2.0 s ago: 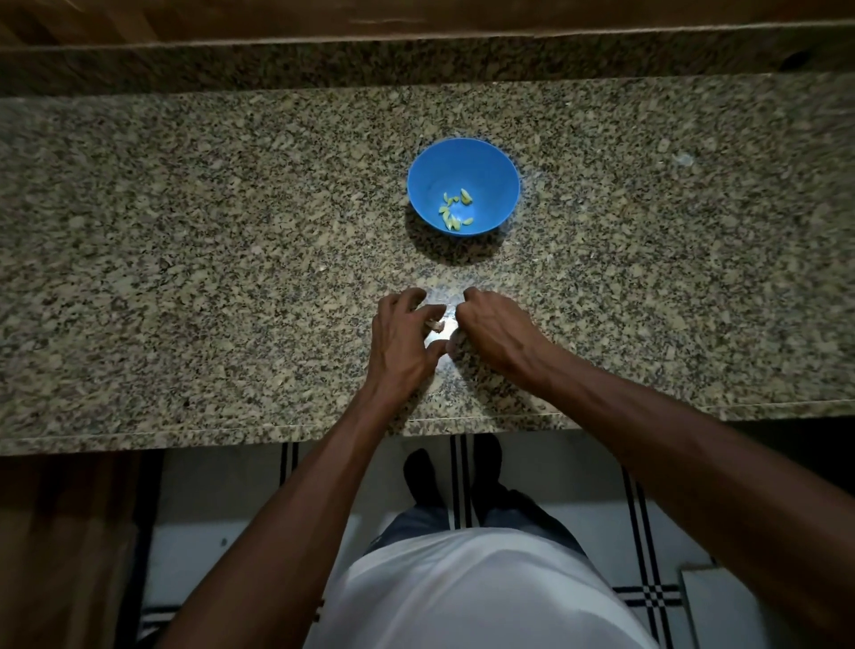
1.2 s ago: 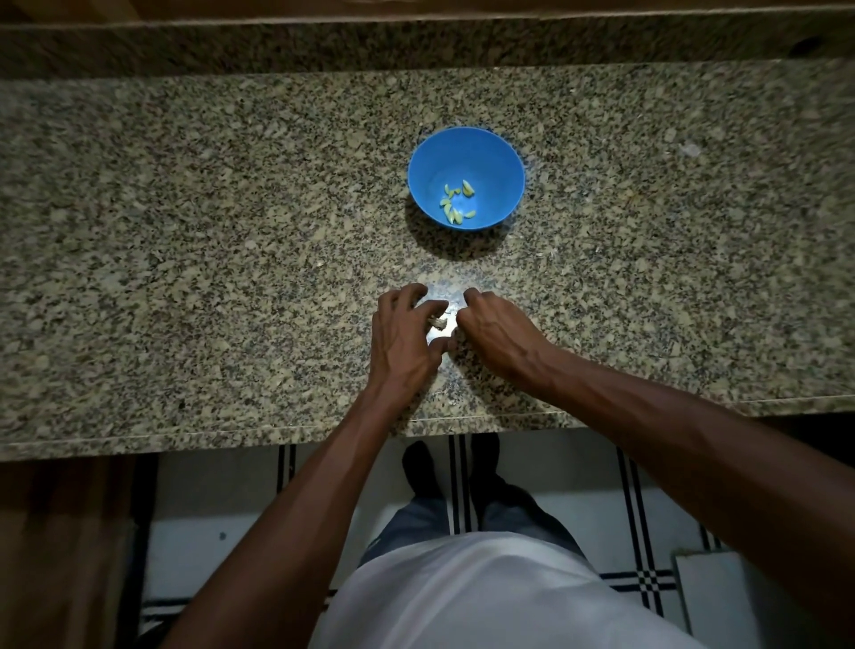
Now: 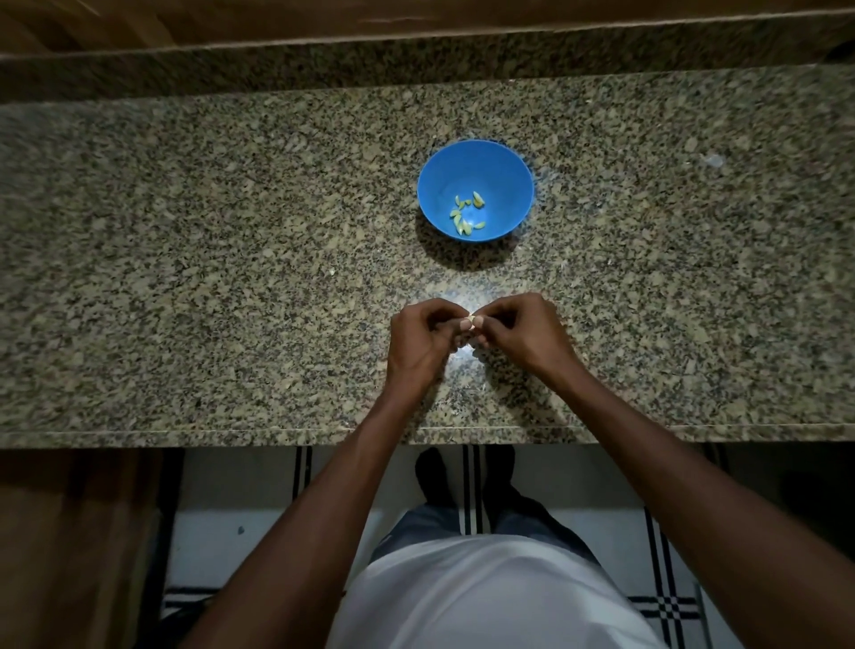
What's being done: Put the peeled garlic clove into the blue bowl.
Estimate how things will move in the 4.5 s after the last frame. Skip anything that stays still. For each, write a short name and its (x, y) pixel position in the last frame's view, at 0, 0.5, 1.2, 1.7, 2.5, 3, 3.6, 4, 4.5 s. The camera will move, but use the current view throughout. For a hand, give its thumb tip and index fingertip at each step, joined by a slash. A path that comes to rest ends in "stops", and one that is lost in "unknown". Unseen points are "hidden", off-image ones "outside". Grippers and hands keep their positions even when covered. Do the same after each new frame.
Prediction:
left hand: (460, 322)/(464, 319) (465, 317)/(463, 316) (447, 349)/(460, 344) (467, 320)/(462, 316) (467, 326)/(463, 323) (453, 341)/(459, 318) (462, 334)/(466, 337) (465, 320)/(466, 344) (462, 308)/(474, 338)

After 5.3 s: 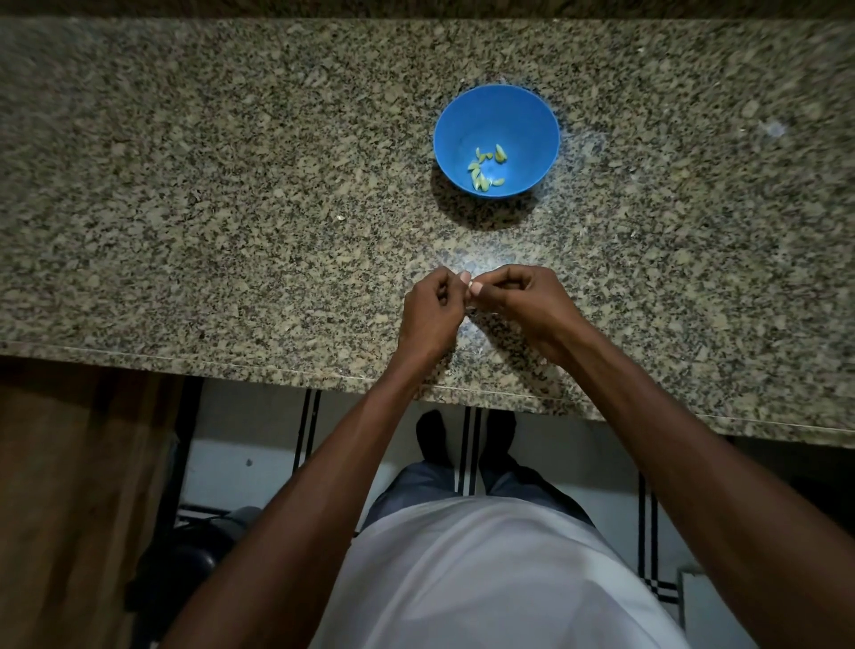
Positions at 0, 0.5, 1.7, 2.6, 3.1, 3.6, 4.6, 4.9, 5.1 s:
left hand: (463, 273)/(459, 299) (465, 293)/(456, 292) (456, 269)/(455, 287) (464, 281)/(471, 303) (459, 292)/(462, 296) (472, 299)/(465, 285) (469, 282)/(461, 282) stops
right hand: (473, 291)/(475, 291) (473, 298)/(471, 277) (470, 273)/(469, 277) (478, 289)/(474, 279) (481, 289)/(475, 281) (481, 286)/(477, 282) (475, 285)/(475, 283) stops

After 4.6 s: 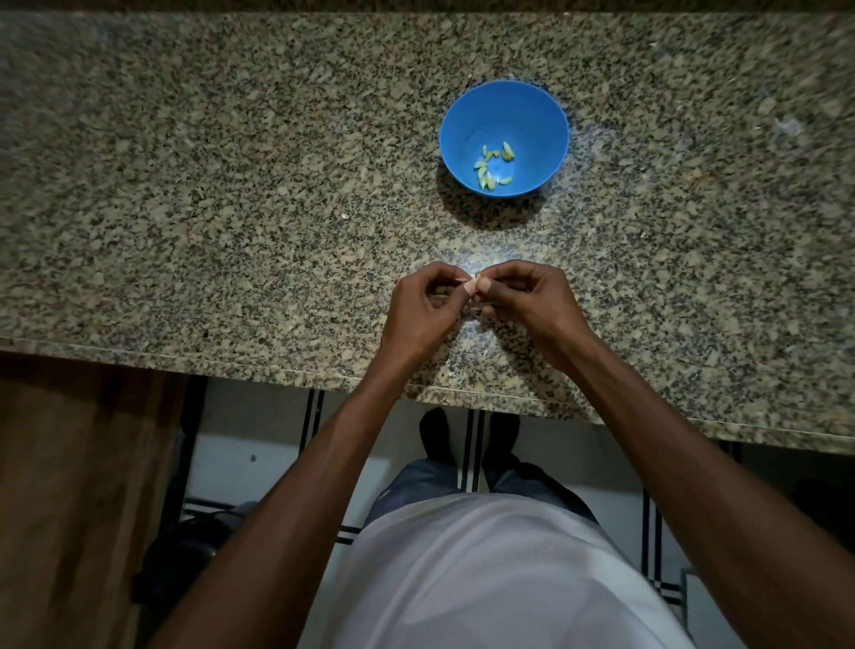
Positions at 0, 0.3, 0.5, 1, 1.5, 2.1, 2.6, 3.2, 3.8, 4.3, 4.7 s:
pale garlic clove: (476, 281) (474, 278) (476, 279) (481, 284) (482, 282) (477, 291) (471, 291) (474, 295) (472, 301) stops
left hand: (475, 283)/(466, 283) (467, 280)/(463, 281) (468, 280)/(463, 282) (475, 283)/(477, 291) (476, 288)/(469, 288) (465, 285)/(464, 296) (466, 293)/(462, 288) (466, 295)/(467, 295) (467, 302)/(465, 308) (469, 299)/(467, 305) (464, 309)/(451, 304)
right hand: (481, 286)/(480, 284) (481, 288)/(475, 278) (479, 288)/(475, 281) (486, 296)/(483, 289) (485, 294)/(486, 287) (478, 302)/(482, 293) (476, 295)/(473, 287) (482, 298)/(477, 292) (475, 306)/(471, 292) stops

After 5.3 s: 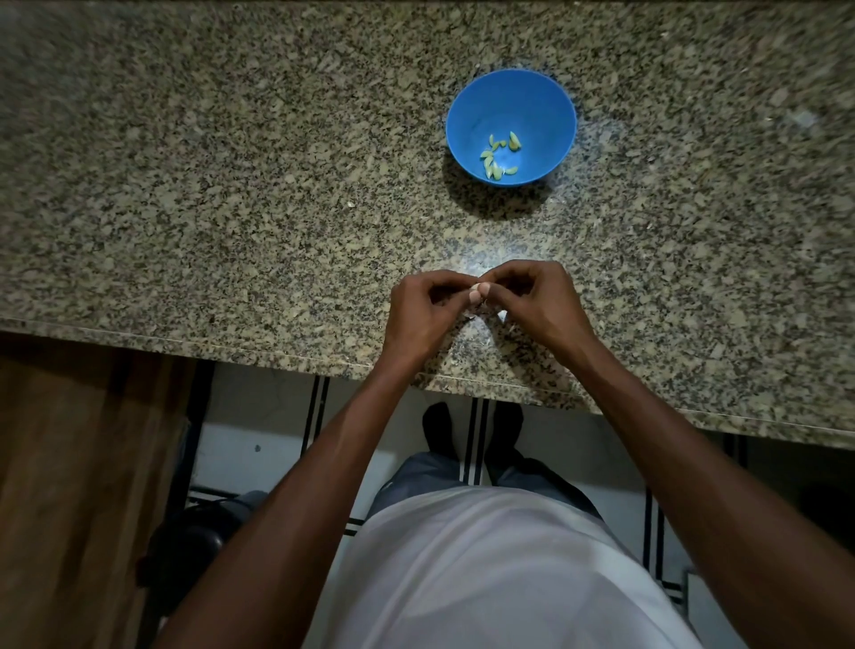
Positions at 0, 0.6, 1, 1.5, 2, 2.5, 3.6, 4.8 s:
pale garlic clove: (478, 288) (485, 290) (524, 274) (552, 248) (551, 219) stops
garlic clove with papery skin: hidden hidden hidden (460, 280) (432, 231) (437, 250) stops
left hand: (483, 289)/(476, 282) (485, 304)/(477, 292) (458, 279)/(456, 269) (459, 285)/(447, 273) (439, 249)/(434, 227) (439, 312)/(462, 276) (424, 286)/(434, 270) (430, 313)/(441, 289)
right hand: (482, 286)/(483, 286) (499, 285)/(494, 275) (529, 277)/(528, 268) (557, 242)/(555, 231) (518, 273)/(508, 274) (590, 299)/(578, 276) (506, 310)/(492, 301) (531, 339)/(527, 308)

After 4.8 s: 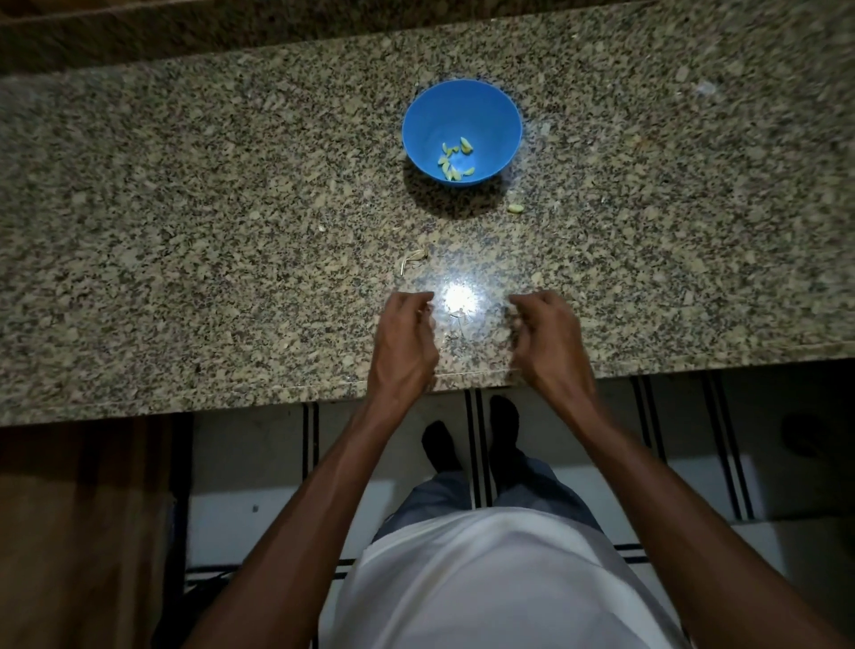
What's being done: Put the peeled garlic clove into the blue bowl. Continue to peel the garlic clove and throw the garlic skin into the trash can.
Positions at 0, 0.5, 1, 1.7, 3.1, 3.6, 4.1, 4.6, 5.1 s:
bunch of garlic skins: (458, 314) (458, 314) (457, 330) (344, 323) outside hidden hidden hidden hidden
left hand: (424, 315)/(429, 291) (433, 328)/(417, 302) (447, 335)/(457, 335) (330, 327)/(335, 324) outside unknown
right hand: (524, 320)/(513, 293) (496, 323)/(482, 321) (474, 343)/(460, 336) (347, 319)/(342, 328) outside unknown

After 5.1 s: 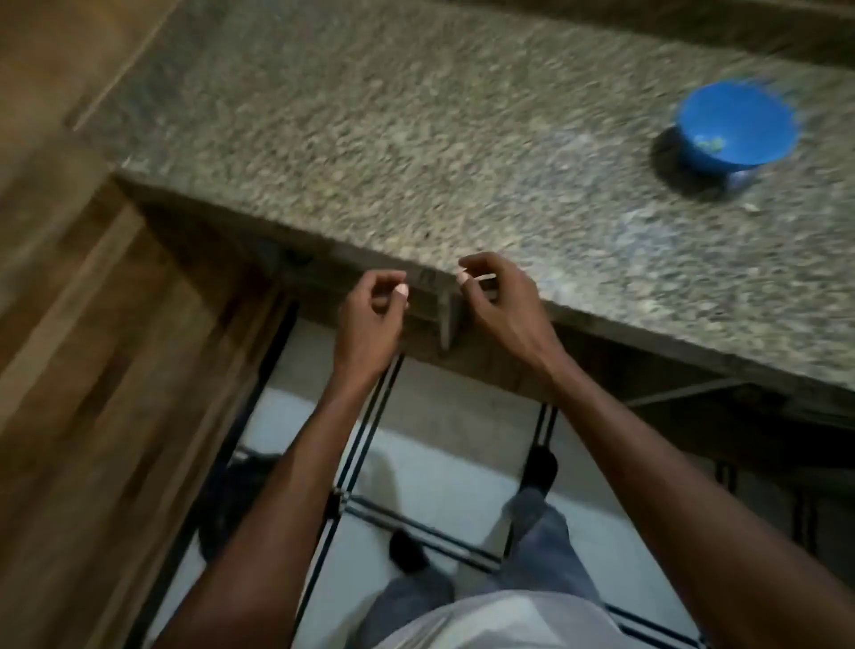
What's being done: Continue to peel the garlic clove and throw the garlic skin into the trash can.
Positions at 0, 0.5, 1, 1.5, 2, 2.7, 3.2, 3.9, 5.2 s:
pale garlic clove: (749, 207) (749, 207) (750, 212) (753, 132) (739, 148) stops
garlic clove with papery skin: (650, 221) (650, 221) (650, 221) (659, 217) (669, 213) (654, 222) (687, 226) (681, 238) (693, 226)
left hand: (405, 290)/(409, 279) (661, 205)/(659, 202) (635, 179)/(644, 174) (666, 204)/(654, 192) (682, 206)/(676, 209) (673, 217)/(662, 214) (704, 218)/(696, 214) (687, 230)/(684, 230) (702, 220)/(693, 217)
right hand: (464, 274)/(462, 266) (764, 231)/(755, 223) (767, 209)/(760, 206) (772, 111)/(766, 115) (702, 213)/(694, 208) (696, 218)/(691, 220) (707, 215)/(704, 223) (713, 227)/(707, 233) (722, 210)/(717, 214)

